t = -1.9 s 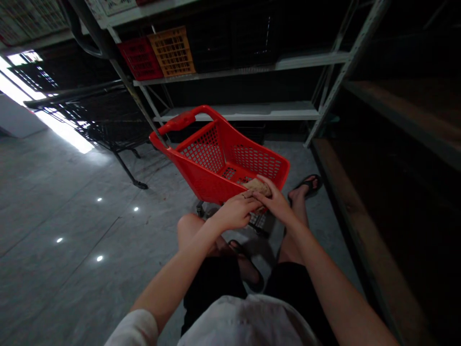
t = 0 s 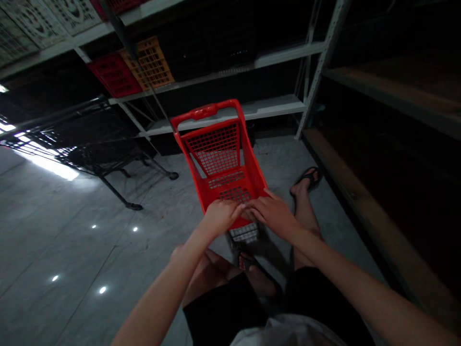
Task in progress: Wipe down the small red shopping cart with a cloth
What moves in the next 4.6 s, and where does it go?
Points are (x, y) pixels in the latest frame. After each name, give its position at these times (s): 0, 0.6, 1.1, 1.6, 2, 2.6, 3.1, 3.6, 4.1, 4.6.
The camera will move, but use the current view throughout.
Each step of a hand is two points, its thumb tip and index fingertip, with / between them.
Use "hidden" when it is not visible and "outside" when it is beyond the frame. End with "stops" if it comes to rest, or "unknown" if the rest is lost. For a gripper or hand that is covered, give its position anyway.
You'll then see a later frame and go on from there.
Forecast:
small red shopping cart: (220, 168) (244, 166) (258, 151) (261, 150) (260, 150) (262, 147) (261, 141) (257, 135) (262, 139) (267, 139)
tan cloth: (249, 212) (268, 173) (242, 181) (306, 136) (274, 153) (298, 142) (260, 170) (264, 162) (265, 164) (248, 181)
left hand: (240, 206)/(234, 210) (234, 217)/(224, 224) (234, 189)/(229, 196) (238, 197)/(232, 202) (238, 192)/(233, 199) (233, 187)/(227, 197) (234, 176)/(230, 186) (243, 169)/(238, 176) (243, 172)/(238, 181) (251, 162)/(241, 173)
right hand: (252, 210)/(248, 206) (266, 166)/(262, 166) (244, 183)/(239, 176) (309, 138)/(299, 133) (276, 167)/(270, 154) (294, 151)/(297, 142) (258, 171)/(260, 163) (259, 166)/(262, 161) (265, 165)/(269, 158) (245, 185)/(249, 182)

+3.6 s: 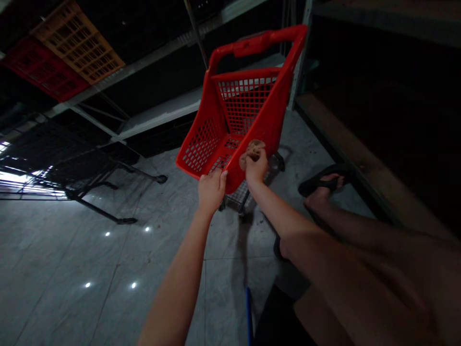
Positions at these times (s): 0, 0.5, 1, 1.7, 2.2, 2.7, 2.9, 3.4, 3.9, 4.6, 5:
small red shopping cart: (236, 120) (243, 125) (251, 124) (253, 123) (257, 121) (254, 121) (250, 124) (245, 124) (242, 128) (235, 133) (237, 125)
tan cloth: (252, 154) (254, 156) (236, 183) (229, 185) (267, 156) (256, 166) (292, 131) (231, 178) (262, 146) (239, 178) (227, 194)
left hand: (226, 170)/(223, 179) (225, 177)/(223, 187) (234, 161)/(224, 176) (239, 152)/(234, 167) (241, 156)/(238, 169) (238, 158)/(234, 172) (234, 165)/(229, 177) (231, 158)/(228, 171) (224, 167)/(221, 180) (219, 177)/(215, 190) (226, 156)/(224, 170)
right hand: (248, 160)/(250, 153) (255, 157)/(258, 147) (233, 189)/(238, 184) (223, 189)/(228, 185) (262, 159)/(267, 156) (255, 165)/(260, 163) (284, 135)/(291, 134) (224, 185)/(229, 178) (256, 148)/(262, 144) unknown

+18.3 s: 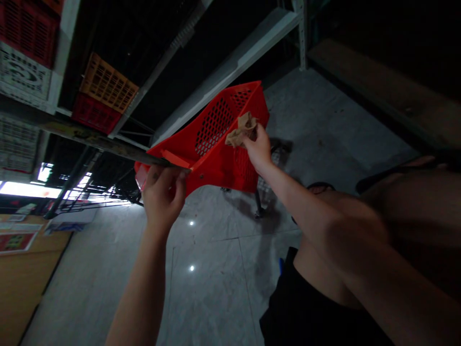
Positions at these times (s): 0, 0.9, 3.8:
small red shopping cart: (212, 144) (200, 165) (188, 157)
tan cloth: (242, 130) (242, 140) (258, 138)
left hand: (180, 174)/(183, 173) (185, 230)/(196, 237) (246, 108)/(256, 111)
right hand: (238, 135)/(240, 121) (240, 142)/(241, 139) (240, 139)/(244, 131)

